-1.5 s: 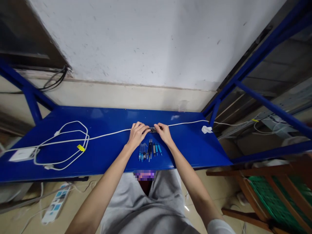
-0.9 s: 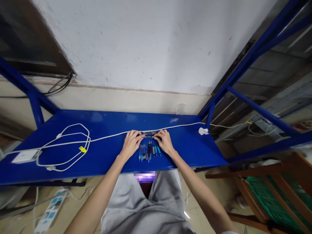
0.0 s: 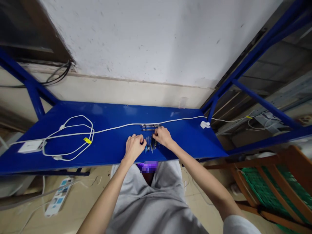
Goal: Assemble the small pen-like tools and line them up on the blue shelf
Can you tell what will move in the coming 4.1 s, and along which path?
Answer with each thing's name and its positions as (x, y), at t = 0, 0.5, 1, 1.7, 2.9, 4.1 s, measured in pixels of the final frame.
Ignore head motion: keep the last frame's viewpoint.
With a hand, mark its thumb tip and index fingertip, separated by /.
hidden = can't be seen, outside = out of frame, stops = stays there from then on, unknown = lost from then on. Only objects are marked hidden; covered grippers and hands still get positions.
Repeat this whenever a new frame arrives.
translucent blue pen barrel: (144, 142) (140, 140) (145, 126) (149, 124) stops
thin pen refill: (153, 140) (152, 140) (156, 125) (158, 122) (155, 123) (153, 124)
left hand: (144, 140)/(141, 144) (141, 137)/(139, 141) (144, 128)/(144, 125) (148, 125)/(150, 124) stops
right hand: (154, 135)/(155, 137) (154, 133)/(155, 136) (160, 117)/(161, 122) (165, 116)/(164, 118) (159, 119)/(159, 120) (154, 124)/(154, 128)

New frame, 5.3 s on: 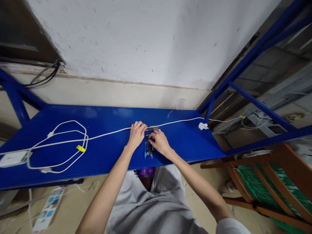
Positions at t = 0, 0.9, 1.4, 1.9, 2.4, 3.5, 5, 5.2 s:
teal pen grip tip: (162, 146) (162, 146) (162, 146) (162, 146) (162, 146) (161, 145) (152, 128) (153, 128)
right hand: (150, 140)/(149, 139) (154, 125)/(155, 125) (154, 127)/(153, 127) (155, 126)/(155, 125) (153, 127)/(155, 129) (162, 139)/(163, 141) (153, 127)/(150, 127) (154, 126)/(152, 127)

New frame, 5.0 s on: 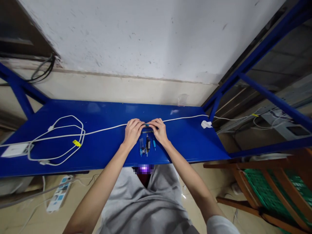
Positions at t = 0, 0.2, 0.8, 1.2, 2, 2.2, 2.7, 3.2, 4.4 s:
translucent blue pen barrel: (144, 124) (144, 125) (144, 125) (145, 124) (146, 124) (147, 124) (146, 125) (147, 125) (145, 133)
teal pen grip tip: (148, 125) (149, 125) (149, 125) (150, 125) (154, 126) (154, 126) (154, 126) (155, 126) (155, 132)
left hand: (145, 125)/(146, 123) (145, 125)/(145, 124) (147, 126)/(147, 125) (147, 126)/(147, 124) (146, 126)/(148, 126) (147, 127)/(148, 125) (146, 126)/(146, 126) (146, 126)/(146, 127) (144, 134)/(143, 135)
right hand: (149, 124)/(147, 124) (150, 123)/(149, 124) (148, 127)/(146, 124) (150, 125)/(148, 126) (149, 126)/(150, 128) (150, 125)/(151, 129) (151, 124)/(152, 130) (151, 124)/(155, 132) (154, 132)/(153, 133)

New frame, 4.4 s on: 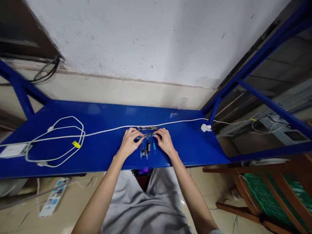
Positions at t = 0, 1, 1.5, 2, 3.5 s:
left hand: (144, 137)/(143, 137) (139, 141)/(137, 148) (141, 143)/(138, 148) (138, 143)/(137, 145) unknown
right hand: (154, 134)/(153, 135) (148, 139)/(150, 141) (145, 138)/(147, 137) (145, 137)/(146, 139) (156, 131)/(157, 134)

